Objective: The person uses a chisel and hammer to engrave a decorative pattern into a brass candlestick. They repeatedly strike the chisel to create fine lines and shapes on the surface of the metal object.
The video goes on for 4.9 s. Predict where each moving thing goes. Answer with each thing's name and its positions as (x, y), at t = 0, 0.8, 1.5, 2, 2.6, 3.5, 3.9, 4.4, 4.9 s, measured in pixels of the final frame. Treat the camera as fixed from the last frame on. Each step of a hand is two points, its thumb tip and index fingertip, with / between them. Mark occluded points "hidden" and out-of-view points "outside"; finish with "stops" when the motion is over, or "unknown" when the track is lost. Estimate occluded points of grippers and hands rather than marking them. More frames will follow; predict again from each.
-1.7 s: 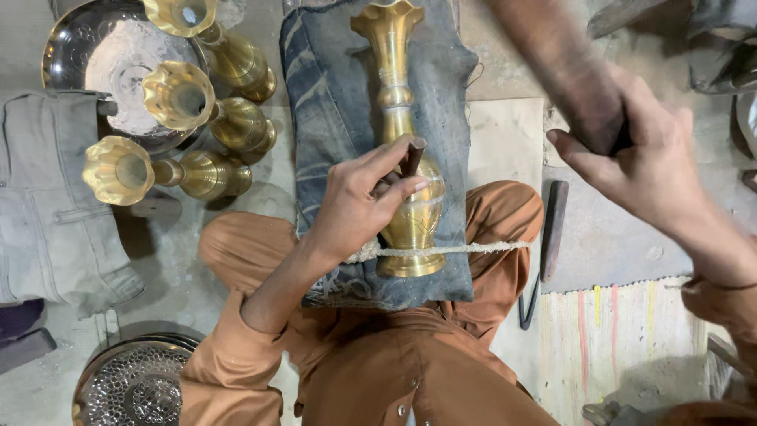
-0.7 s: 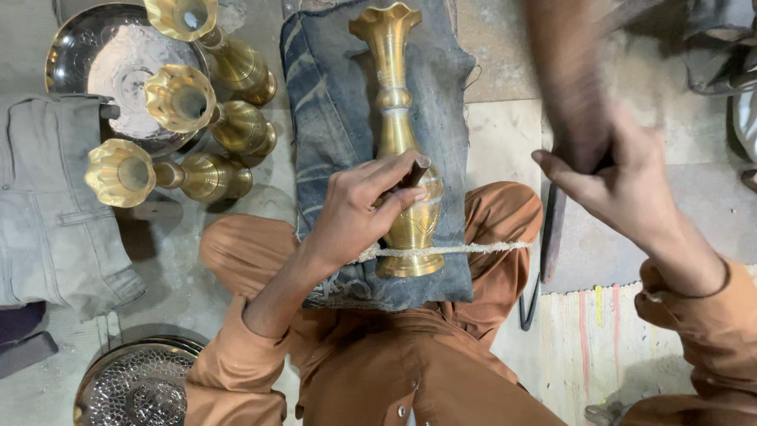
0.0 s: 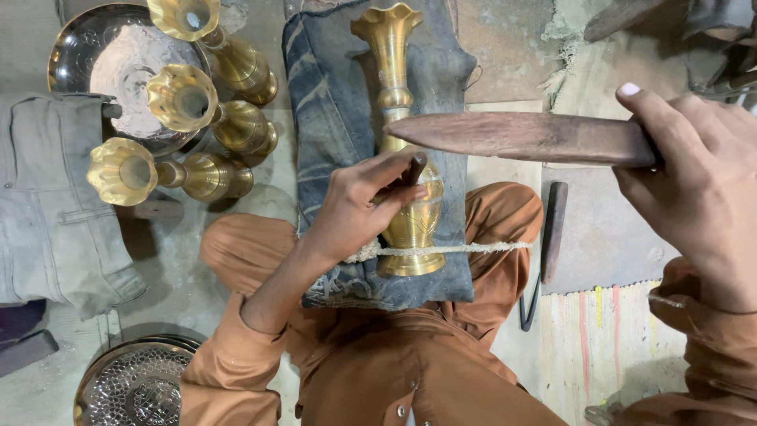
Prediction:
dark metal chisel: (414, 170) (417, 177) (413, 187) (416, 192) (364, 163) (370, 174) (373, 183) (373, 172) (376, 165)
wooden striking stick: (526, 137) (525, 134) (473, 163) (481, 174) (520, 140) (475, 103) (398, 128) (371, 103) (377, 77)
left hand: (422, 192)/(419, 157) (422, 196)/(420, 160) (420, 201)/(421, 170) (421, 208)/(424, 174) (390, 169)/(374, 155) (399, 170)/(380, 167) (397, 175)/(379, 174) (399, 171)/(384, 166) (402, 166)/(389, 168)
right hand: (620, 160)/(630, 101) (556, 163)/(593, 93) (543, 185)/(548, 125) (545, 195)/(547, 144) (568, 186)/(578, 132) (619, 76)/(537, 38) (551, 69)/(467, 27) (526, 64)/(444, 13) (529, 55)/(465, 3)

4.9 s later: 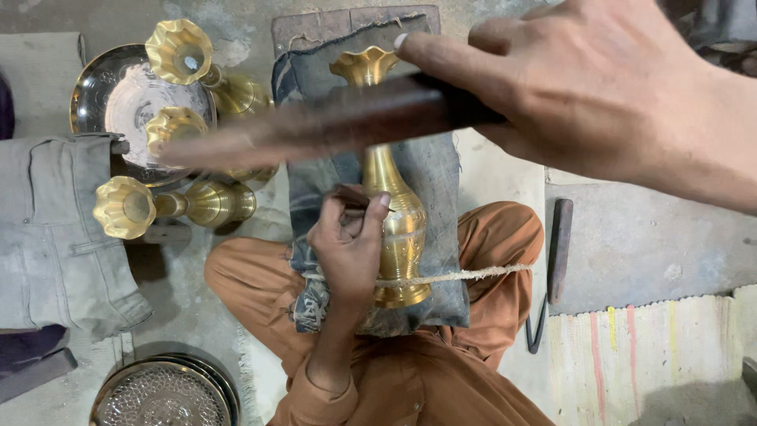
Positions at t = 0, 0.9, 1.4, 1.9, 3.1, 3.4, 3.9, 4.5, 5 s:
dark metal chisel: (357, 198) (370, 185) (373, 189) (377, 188) (344, 179) (329, 164) (325, 179) (341, 179) (411, 191)
wooden striking stick: (343, 123) (413, 127) (407, 137) (407, 111) (489, 58) (462, 141) (442, 148) (471, 185) (521, 173)
engraved brass candlestick: (383, 175) (383, 175) (383, 175) (383, 175) (383, 175) (383, 175) (384, 196) stops
left hand: (382, 198)/(371, 199) (392, 191)/(379, 192) (395, 193)/(379, 192) (402, 196)/(383, 188) (368, 180)/(359, 173) (342, 162)/(340, 156) (335, 169)/(331, 167) (350, 190)/(345, 161) (414, 219)/(421, 186)
right hand: (489, 97)/(422, 52) (521, 87)/(455, 50) (511, 114)/(464, 59) (514, 116)/(478, 52) (555, 150)/(564, 90) (459, 218)/(452, 178) (427, 228)/(430, 190) (467, 251)/(466, 232) (500, 255)/(509, 225)

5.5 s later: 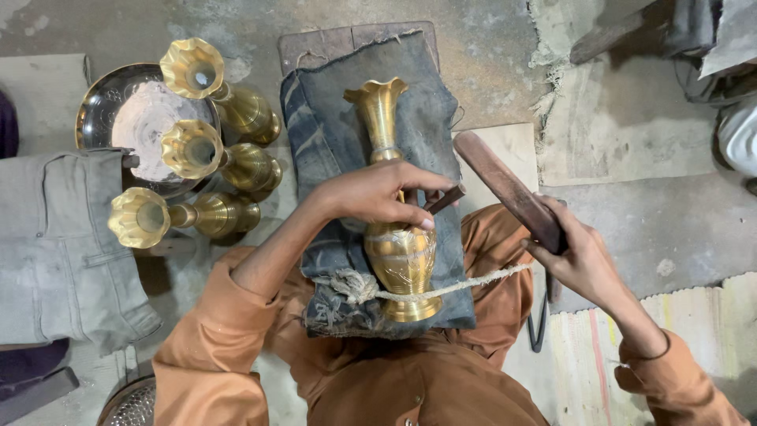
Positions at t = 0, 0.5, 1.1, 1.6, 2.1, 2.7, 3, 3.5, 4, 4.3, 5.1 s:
dark metal chisel: (440, 204) (436, 202) (432, 199) (427, 196) (383, 196) (369, 209) (367, 215) (367, 222) (368, 212) (368, 220) (390, 199)
wooden striking stick: (511, 192) (550, 156) (520, 185) (552, 110) (436, 74) (399, 136) (397, 148) (350, 143) (387, 149) (348, 145) (419, 110)
left hand: (432, 227)/(455, 185) (429, 228)/(449, 188) (425, 226)/(441, 185) (421, 222)/(434, 185) (400, 211)/(391, 178) (390, 215)/(375, 211) (390, 215)/(374, 212) (388, 219)/(372, 215) (390, 216)/(378, 213) (390, 220)/(376, 217) (408, 213)/(396, 201)
right hand: (526, 248)/(540, 199) (544, 209)/(572, 168) (528, 214)/(560, 165) (522, 197)/(550, 152) (488, 167)/(464, 94) (500, 120)/(428, 84) (499, 110)/(420, 90) (460, 118)/(385, 77) (478, 124)/(404, 88) (450, 126)/(389, 86) (515, 135)/(477, 79)

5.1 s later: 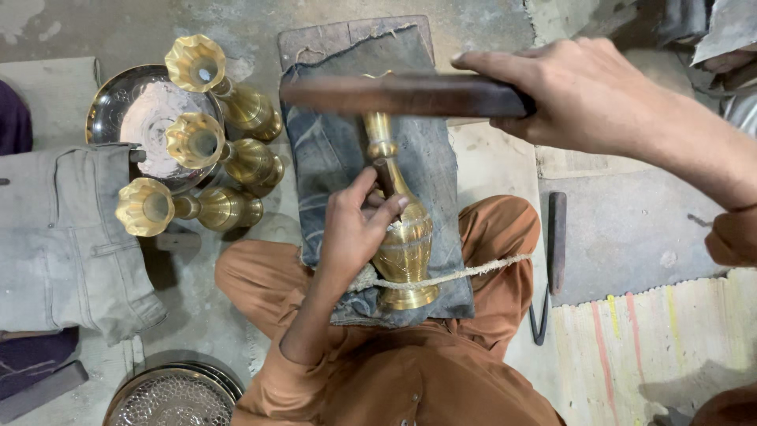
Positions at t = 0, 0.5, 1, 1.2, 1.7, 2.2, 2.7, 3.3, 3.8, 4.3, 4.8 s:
dark metal chisel: (386, 185) (371, 171) (339, 174) (338, 176) (399, 188) (459, 217) (460, 221) (459, 229) (458, 232) (454, 234) (448, 236)
wooden striking stick: (412, 96) (494, 138) (470, 216) (458, 214) (487, 245) (515, 259) (508, 251) (546, 254) (503, 259) (553, 262) (576, 257)
left hand: (403, 198)/(392, 187) (388, 179)/(381, 162) (348, 167)/(345, 166) (351, 173)/(345, 170) (409, 208)/(407, 179) (446, 238)/(456, 214) (446, 240)/(470, 222) (441, 247)/(472, 231) (440, 248)/(470, 232) (436, 250)/(470, 232) (432, 251)/(468, 234)
right hand: (506, 118)/(467, 63) (520, 197)/(522, 144) (456, 275)/(451, 231) (444, 273)/(438, 235) (465, 288)/(470, 268) (494, 300)/(510, 267) (497, 288)/(529, 252) (495, 282)/(534, 258) (503, 286)/(532, 257) (502, 281)/(539, 261) (511, 279)/(548, 264)

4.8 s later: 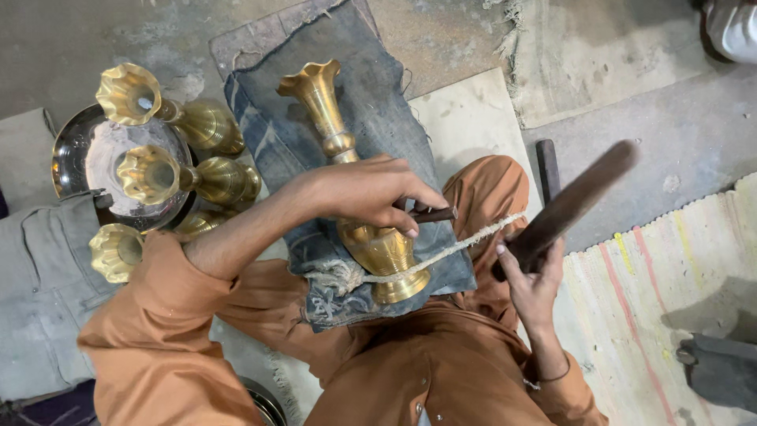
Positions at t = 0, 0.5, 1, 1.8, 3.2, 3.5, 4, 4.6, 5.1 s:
dark metal chisel: (428, 217) (429, 216) (425, 227) (426, 227) (428, 226) (425, 229) (417, 220) (395, 189) (366, 187)
wooden striking stick: (568, 207) (561, 217) (497, 240) (641, 249) (529, 237) (525, 250) (546, 216) (475, 161) (439, 94)
left hand: (415, 235)/(448, 210) (415, 239)/(438, 215) (408, 244)/(446, 228) (409, 246)/(449, 228) (409, 242)/(453, 225) (404, 248)/(446, 229) (406, 237)/(437, 211) (397, 210)/(402, 173) (382, 204)/(367, 167)
right hand: (506, 243)/(541, 220) (519, 241)/(541, 229) (515, 253)/(528, 227) (553, 243)/(617, 223) (545, 254)/(575, 228) (536, 250)/(568, 229) (532, 223)/(570, 193) (533, 180)/(518, 138) (524, 123)/(498, 58)

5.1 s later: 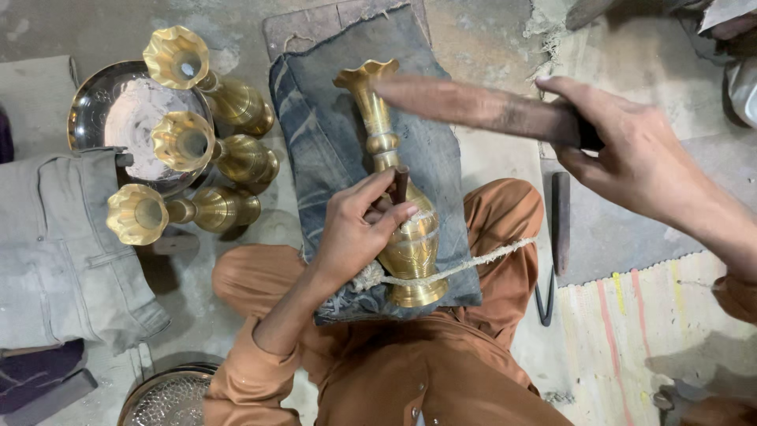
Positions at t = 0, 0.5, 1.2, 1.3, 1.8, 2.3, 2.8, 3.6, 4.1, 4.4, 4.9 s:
dark metal chisel: (401, 189) (389, 194) (376, 207) (376, 205) (431, 191) (448, 190) (459, 204) (460, 215) (456, 220) (452, 218) (431, 202)
wooden striking stick: (487, 111) (503, 54) (408, 96) (400, 95) (500, 160) (541, 211) (529, 222) (609, 216) (601, 217) (518, 231) (612, 198)
left hand: (414, 208)/(405, 170) (405, 209)/(392, 177) (398, 209)/(381, 199) (400, 207)/(383, 195) (432, 212)/(432, 179) (445, 218)/(458, 178) (447, 229)/(478, 192) (445, 239)/(483, 203) (439, 241)/(475, 210) (442, 237)/(475, 207) (432, 229)/(440, 183)
right hand: (565, 153)/(553, 86) (540, 130)/(529, 45) (547, 112)/(488, 44) (541, 125)/(492, 61) (571, 180)/(551, 130) (551, 243)/(568, 205) (544, 259)/(560, 223) (547, 246)/(575, 234) (544, 249)/(574, 235) (536, 259)/(553, 233) (565, 285)/(623, 240)

